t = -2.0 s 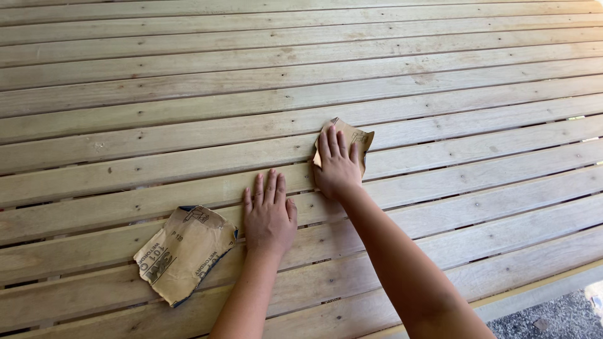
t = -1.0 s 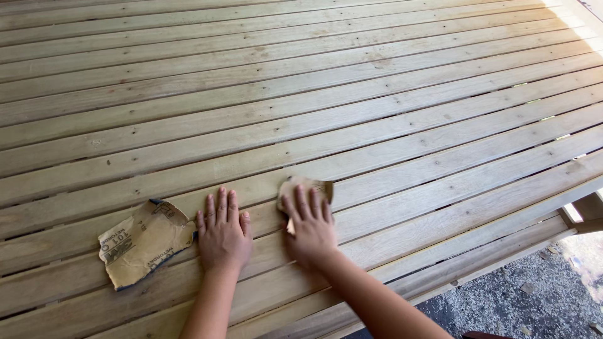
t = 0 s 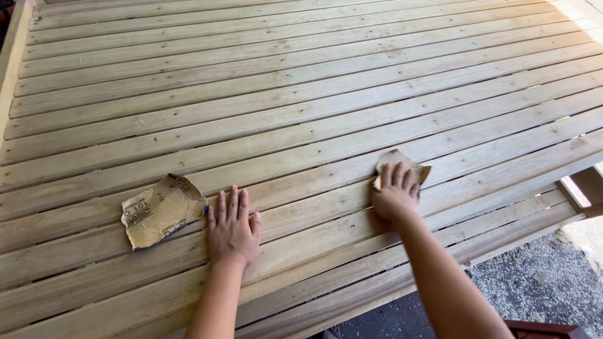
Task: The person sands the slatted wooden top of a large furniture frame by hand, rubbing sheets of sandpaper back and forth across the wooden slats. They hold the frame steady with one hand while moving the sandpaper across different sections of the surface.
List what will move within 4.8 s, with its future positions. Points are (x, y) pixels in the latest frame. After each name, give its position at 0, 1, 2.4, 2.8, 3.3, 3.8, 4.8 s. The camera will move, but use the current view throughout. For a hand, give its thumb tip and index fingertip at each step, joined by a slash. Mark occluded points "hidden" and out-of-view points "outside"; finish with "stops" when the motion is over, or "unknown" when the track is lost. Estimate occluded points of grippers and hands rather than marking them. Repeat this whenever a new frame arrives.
brown sandpaper sheet: (400, 173) (321, 188) (361, 217) (313, 236) (381, 216) (381, 210) (290, 230)
left hand: (256, 212)/(241, 188) (260, 204)/(245, 180) (237, 234)/(219, 214) (240, 234)/(221, 215) (244, 234)/(222, 215) (245, 232)/(225, 214) (247, 230)/(233, 211)
right hand: (371, 181)/(390, 159) (312, 214)/(306, 180) (354, 241)/(337, 203) (302, 257)/(293, 223) (375, 239)/(367, 194) (376, 231)/(357, 201) (294, 255)/(273, 225)

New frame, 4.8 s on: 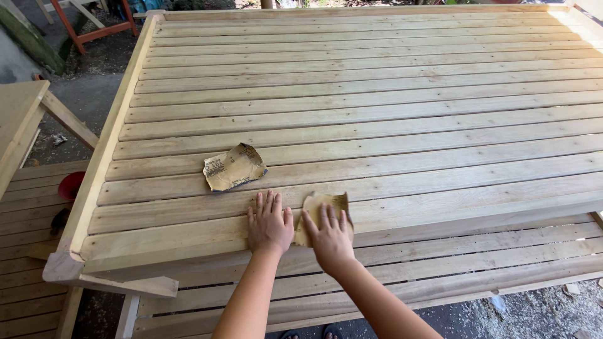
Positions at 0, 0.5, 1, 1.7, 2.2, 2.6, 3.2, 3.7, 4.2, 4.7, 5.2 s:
brown sandpaper sheet: (323, 217) (396, 208) (415, 207) (424, 206) (356, 215) (321, 219) (332, 217) (376, 212) (422, 210) (426, 210) (382, 226)
left hand: (288, 208)/(277, 192) (279, 212)/(266, 193) (276, 213)/(265, 193) (281, 214)/(271, 197) (281, 213)/(270, 196) (282, 210)/(269, 193) (282, 212)/(268, 194) (281, 211)/(268, 192) (280, 211)/(263, 193) (279, 207)/(265, 188) (290, 213)/(281, 190)
right hand: (324, 240)/(309, 210) (395, 233)/(386, 197) (412, 230)/(394, 194) (414, 224)/(408, 188) (365, 239)/(340, 206) (325, 241)/(302, 212) (329, 239)/(316, 206) (369, 233)/(361, 198) (403, 225)/(408, 190) (408, 229)/(409, 194) (374, 252)/(380, 210)

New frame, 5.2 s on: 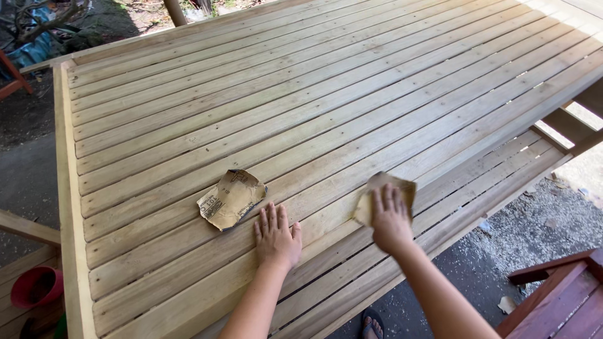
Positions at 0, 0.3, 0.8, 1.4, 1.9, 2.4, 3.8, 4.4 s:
brown sandpaper sheet: (385, 200) (336, 231) (348, 214) (350, 217) (406, 187) (339, 215) (314, 241) (318, 235)
left hand: (296, 222)/(277, 203) (295, 224)/(278, 206) (268, 237)/(250, 221) (249, 250)/(230, 235) (249, 247)/(234, 234) (249, 246)/(235, 234) (255, 243)/(242, 230) (254, 241)/(241, 228)
right hand: (387, 226)/(377, 186) (344, 256)/(327, 219) (353, 240)/(334, 204) (348, 240)/(333, 206) (392, 208)/(387, 171) (349, 241)/(324, 208) (307, 262)/(289, 233) (322, 262)/(302, 232)

